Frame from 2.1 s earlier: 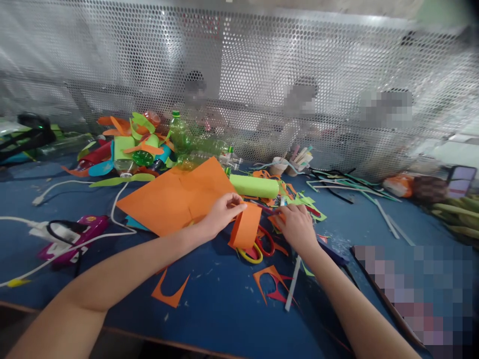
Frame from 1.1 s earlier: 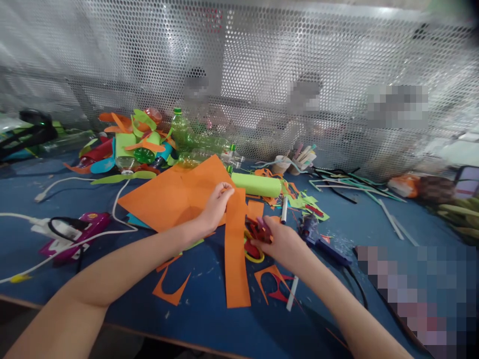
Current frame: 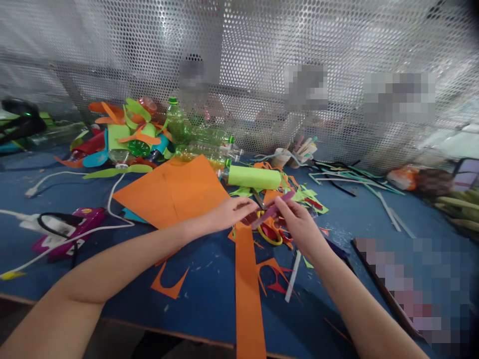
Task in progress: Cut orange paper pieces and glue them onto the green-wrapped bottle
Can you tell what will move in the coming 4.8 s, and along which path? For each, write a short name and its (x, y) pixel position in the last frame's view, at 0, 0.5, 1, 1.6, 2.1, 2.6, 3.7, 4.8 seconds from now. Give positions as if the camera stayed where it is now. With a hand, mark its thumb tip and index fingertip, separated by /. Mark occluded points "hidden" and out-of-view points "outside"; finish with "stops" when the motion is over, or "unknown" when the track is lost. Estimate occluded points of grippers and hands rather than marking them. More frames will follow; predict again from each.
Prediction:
purple pen: (272, 209) (272, 210) (272, 211) (263, 218) (255, 222) (255, 223) (259, 222) (265, 219)
left hand: (258, 207)/(262, 214) (263, 222)/(262, 230) (267, 218)/(262, 225) (264, 288)/(253, 256) (266, 286)/(255, 259) stops
right hand: (276, 197)/(268, 205) (262, 207)/(271, 217) (265, 205)/(272, 215) (256, 209)/(256, 215) (248, 216)/(252, 222) (246, 217)/(252, 223) (251, 217)/(257, 223) (257, 213)/(261, 220)

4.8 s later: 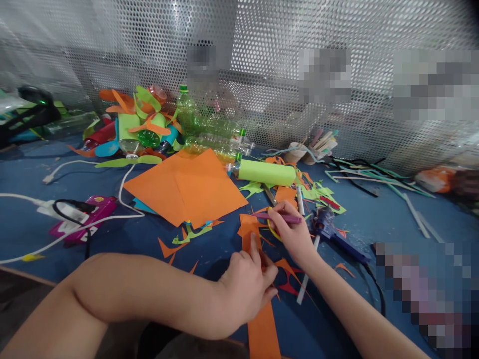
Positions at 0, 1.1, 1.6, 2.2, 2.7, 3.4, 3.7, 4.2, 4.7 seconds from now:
long orange paper strip: (259, 292) (259, 292) (259, 292) (261, 298) (302, 238) (293, 205) (279, 278) (273, 284) (273, 284)
purple pen: (278, 217) (273, 220) (279, 219) (297, 211) (312, 211) (286, 203) (276, 200) (276, 200) (269, 227)
left hand: (277, 287)/(265, 261) (276, 287)/(264, 260) (276, 288)/(264, 260) (279, 285)/(271, 257) (279, 197)/(272, 207) (277, 217)/(267, 220) (275, 254)/(250, 262) (238, 220)/(236, 217) (221, 213)/(221, 196)
right hand: (270, 211)/(274, 219) (266, 214)/(271, 220) (275, 212)/(279, 221) (295, 199)/(285, 204) (292, 203)/(294, 198) (319, 191)/(318, 188) (271, 209)/(273, 213) (266, 219)/(259, 213) (256, 232)/(258, 221)

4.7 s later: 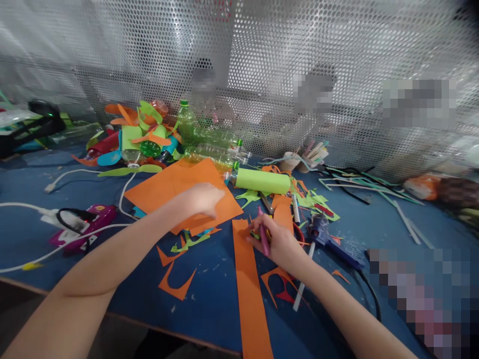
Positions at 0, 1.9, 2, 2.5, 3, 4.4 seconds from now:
purple pen: (263, 232) (253, 239) (242, 239) (228, 228) (228, 229) (216, 209)
stack of orange and blue paper sheets: (181, 189) (179, 185) (178, 185) (176, 187) (177, 185) (172, 186)
left hand: (219, 220)/(219, 204) (199, 214)/(214, 210) (197, 211)/(212, 211) (202, 227)/(203, 223) (204, 219)/(201, 220) (198, 209)/(202, 208)
right hand: (253, 238)/(254, 228) (243, 232)/(237, 231) (234, 237)/(229, 233) (225, 228)/(223, 223) (223, 228)/(223, 223) (206, 211)/(217, 206)

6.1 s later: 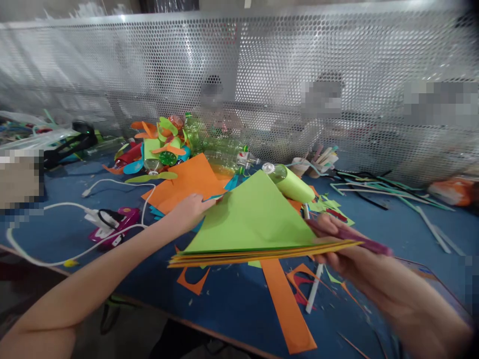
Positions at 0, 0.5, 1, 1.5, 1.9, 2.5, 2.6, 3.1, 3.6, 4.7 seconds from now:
long orange paper strip: (280, 289) (280, 289) (280, 289) (278, 285) (271, 295) stops
purple pen: (359, 239) (418, 192) (213, 177) (280, 217) (279, 224) (274, 226) (274, 226) (273, 226) (272, 226) (284, 228)
stack of green and yellow paper sheets: (254, 224) (282, 184) (145, 179) (147, 182) (147, 182) hidden hidden hidden hidden hidden
stack of orange and blue paper sheets: (187, 185) (190, 189) (194, 194) stops
right hand: (315, 238)/(328, 235) (362, 188)/(381, 193) (198, 168)/(210, 175) (270, 211)/(271, 214) (265, 215)/(275, 223) (263, 218)/(273, 225) (263, 218)/(273, 225) (262, 219)/(272, 226) (263, 218)/(272, 226) (276, 220)/(286, 228)

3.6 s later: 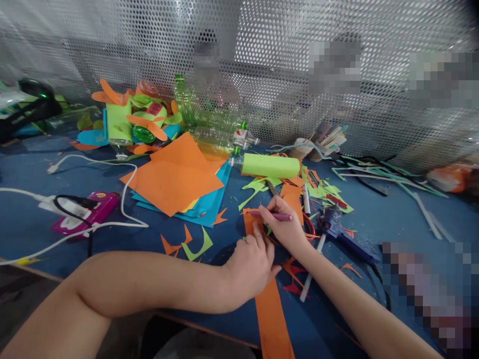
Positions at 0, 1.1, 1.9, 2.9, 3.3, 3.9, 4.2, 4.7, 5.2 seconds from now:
long orange paper strip: (266, 287) (266, 287) (266, 287) (266, 287) (266, 287) (263, 283) (262, 265) (240, 241) (240, 241)
purple pen: (271, 215) (284, 218) (274, 218) (283, 217) (285, 217) (290, 215) (290, 208) (289, 207) (277, 211)
left hand: (278, 265)/(265, 238) (278, 265)/(265, 238) (278, 265)/(265, 239) (278, 265)/(265, 239) (278, 265)/(265, 240) (275, 261)/(265, 236) (280, 245)/(254, 229) (266, 213)/(241, 217) (254, 174)/(252, 189)
right hand: (261, 206)/(271, 215) (275, 209)/(286, 218) (264, 208)/(272, 216) (274, 208)/(282, 218) (279, 208)/(288, 219) (282, 203)/(289, 215) (287, 198)/(287, 207) (290, 197)/(288, 203) (279, 203)/(283, 213)

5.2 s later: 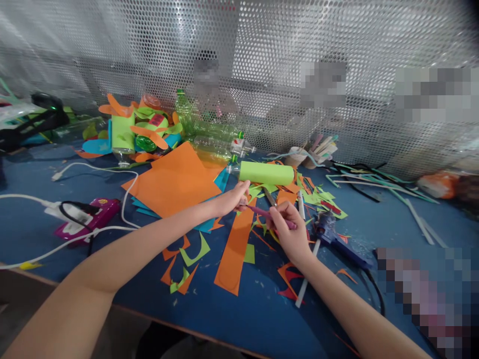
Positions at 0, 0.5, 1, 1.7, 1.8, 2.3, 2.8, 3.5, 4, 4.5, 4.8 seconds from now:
long orange paper strip: (237, 245) (237, 245) (237, 245) (237, 245) (237, 245) (237, 245) (237, 245) (219, 202) (227, 201) (231, 207) (230, 206)
purple pen: (272, 216) (271, 211) (263, 212) (257, 214) (257, 214) (261, 212) (258, 206) stops
scissors with red and yellow handles: (278, 218) (278, 218) (278, 218) (278, 218) (278, 218) (278, 218) (278, 217) (275, 218) (277, 214) (289, 204) (296, 209)
left hand: (249, 181)/(248, 195) (250, 183)/(256, 197) (234, 172)/(247, 184) (232, 176)/(247, 187) (233, 177)/(248, 188) (243, 176)/(254, 183) (250, 223)/(244, 194) (238, 187)/(240, 168) (244, 177)/(243, 177) (241, 183)/(243, 180) (240, 181)/(242, 180)
right hand: (272, 208)/(277, 218) (269, 208)/(272, 212) (264, 211)/(263, 212) (256, 217)/(256, 217) (256, 218)/(256, 217) (263, 213)/(260, 211) (275, 213)/(276, 208) (282, 227)/(280, 213) (277, 219)/(282, 208) (279, 203)/(279, 212) (311, 196)/(274, 219)

